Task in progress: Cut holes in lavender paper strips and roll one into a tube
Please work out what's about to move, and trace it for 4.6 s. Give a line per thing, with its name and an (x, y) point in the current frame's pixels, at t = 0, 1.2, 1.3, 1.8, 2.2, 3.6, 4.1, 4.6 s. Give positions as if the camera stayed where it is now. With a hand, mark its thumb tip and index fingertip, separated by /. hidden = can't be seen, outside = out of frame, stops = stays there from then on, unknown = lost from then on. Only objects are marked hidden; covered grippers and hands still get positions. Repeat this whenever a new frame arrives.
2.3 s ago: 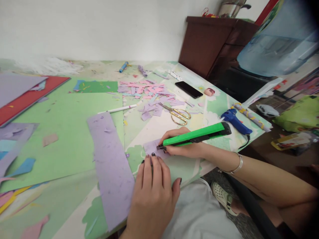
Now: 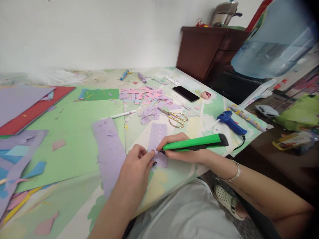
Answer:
green utility knife: (193, 143) (193, 139) (192, 139) (191, 135) (192, 134) (191, 132) (193, 136) (195, 136)
short lavender paper strip with holes: (158, 145) (153, 141) (152, 141) (153, 142) (150, 142) stops
left hand: (152, 158)/(156, 156) (157, 165)/(161, 162) (155, 166)/(160, 163) (155, 167)/(160, 162) (154, 166)/(161, 159) (154, 163)/(162, 155) stops
right hand: (167, 154)/(159, 152) (167, 152)/(159, 149) (167, 151)/(159, 149) (168, 151)/(160, 149) (169, 148)/(161, 147) (170, 149)/(166, 147) (169, 149)/(162, 146) (169, 148)/(162, 146)

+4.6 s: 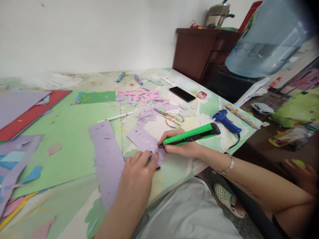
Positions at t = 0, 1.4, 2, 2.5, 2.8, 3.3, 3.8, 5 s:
green utility knife: (190, 135) (190, 141) (191, 142) (184, 131) (188, 134) (189, 140) (190, 140) (203, 144)
short lavender paper strip with holes: (146, 143) (143, 143) (142, 143) (141, 150) (140, 150) (140, 151) (140, 150) (138, 140)
left hand: (153, 164)/(159, 155) (156, 162)/(157, 152) (156, 163)/(157, 152) (159, 164)/(162, 163) (168, 168)/(165, 158) (170, 181)/(164, 157) (170, 181)/(166, 158) (147, 131)/(145, 134)
right hand: (165, 149)/(159, 146) (165, 148)/(158, 146) (165, 148)/(160, 147) (164, 146)/(156, 143) (164, 146)/(157, 144) (164, 146)/(158, 144) (165, 146)/(159, 145) (176, 131)/(172, 125)

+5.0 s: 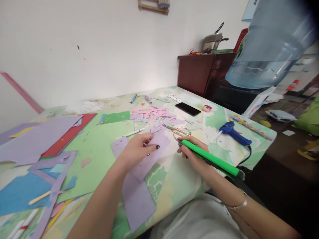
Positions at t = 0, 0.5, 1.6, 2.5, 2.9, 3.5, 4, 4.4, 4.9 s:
green utility knife: (208, 157) (210, 167) (211, 172) (208, 175) (208, 176) stops
short lavender paper strip with holes: (151, 154) (161, 160) (184, 169) (181, 167) stops
left hand: (158, 146)/(156, 149) (169, 146)/(168, 141) (182, 150)/(180, 149) (174, 143)/(178, 145) (174, 144)/(177, 147) (177, 148)/(177, 142) (173, 145)/(170, 141) (173, 150)/(174, 144) (170, 147)/(172, 150)
right hand: (182, 145)/(179, 140) (181, 152)/(175, 145) (186, 148)/(181, 138) (183, 150)/(181, 139) (182, 149)/(180, 139) (184, 149)/(181, 138) (182, 150)/(179, 139) stops

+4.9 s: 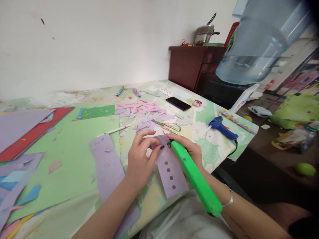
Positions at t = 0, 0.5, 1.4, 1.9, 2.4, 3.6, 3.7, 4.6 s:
green utility knife: (195, 176) (194, 177) (196, 173) (185, 168) (170, 174) (170, 180) stops
short lavender paper strip with holes: (168, 166) (168, 165) (169, 163) (147, 130) (137, 110) (153, 124) (152, 125) (145, 129)
left hand: (158, 144)/(160, 147) (158, 145)/(159, 149) (163, 145)/(162, 145) (142, 132)/(143, 130) (144, 133)/(138, 118) (160, 144)/(141, 116) (161, 148)/(150, 121) (163, 149)/(165, 138)
right hand: (171, 147)/(167, 136) (171, 147)/(166, 137) (173, 145)/(170, 134) (176, 146)/(167, 136) (171, 148)/(159, 140) (169, 147)/(165, 151) (168, 147)/(165, 151) (166, 150)/(165, 157)

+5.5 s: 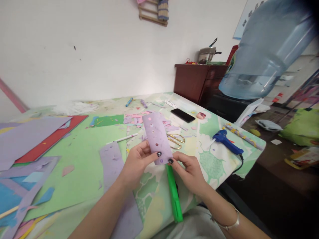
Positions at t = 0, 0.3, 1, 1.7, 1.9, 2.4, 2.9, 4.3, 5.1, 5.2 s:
green utility knife: (174, 192) (174, 192) (174, 192) (174, 192) (174, 192) (174, 192) (174, 192) (174, 192) (160, 184) (161, 178)
short lavender paper strip with holes: (157, 138) (155, 139) (159, 137) (160, 136) (159, 138) (158, 138) (157, 139) (157, 138) (146, 134) (149, 135)
left hand: (163, 153)/(163, 145) (162, 154)/(163, 147) (164, 154)/(160, 147) (163, 153)/(158, 146) (163, 152)/(159, 147) (160, 153)/(158, 147) (160, 155)/(160, 148) (161, 158)/(162, 153) (155, 145)/(152, 144) (155, 146)/(151, 143)
right hand: (171, 160)/(168, 165) (170, 161)/(167, 166) (172, 160)/(169, 164) (172, 160)/(170, 167) (171, 161)/(169, 167) (171, 162)/(168, 166) (171, 161)/(168, 165) (171, 161)/(167, 165) (177, 169)/(163, 165) (181, 170)/(168, 162)

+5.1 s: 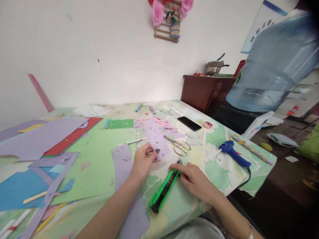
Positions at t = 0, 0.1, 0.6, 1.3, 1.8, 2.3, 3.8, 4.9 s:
green utility knife: (165, 187) (166, 182) (176, 168) (182, 178) (203, 155) (194, 143) (183, 146) (184, 147)
short lavender paper strip with holes: (156, 139) (159, 140) (159, 142) (157, 142) (163, 163) (163, 166) (159, 160) (158, 158)
left hand: (163, 150)/(160, 148) (164, 150)/(159, 148) (159, 149)/(157, 149) (161, 149)/(157, 150) (162, 171)/(161, 174) (166, 168)/(165, 157) (160, 165)/(162, 150) (161, 164)/(162, 150)
right hand: (183, 175)/(169, 169) (186, 176)/(174, 167) (190, 170)/(186, 164) (193, 176)/(188, 167) (184, 158)/(179, 157) (181, 144)/(185, 153) (169, 162)/(167, 159) (169, 163)/(167, 164)

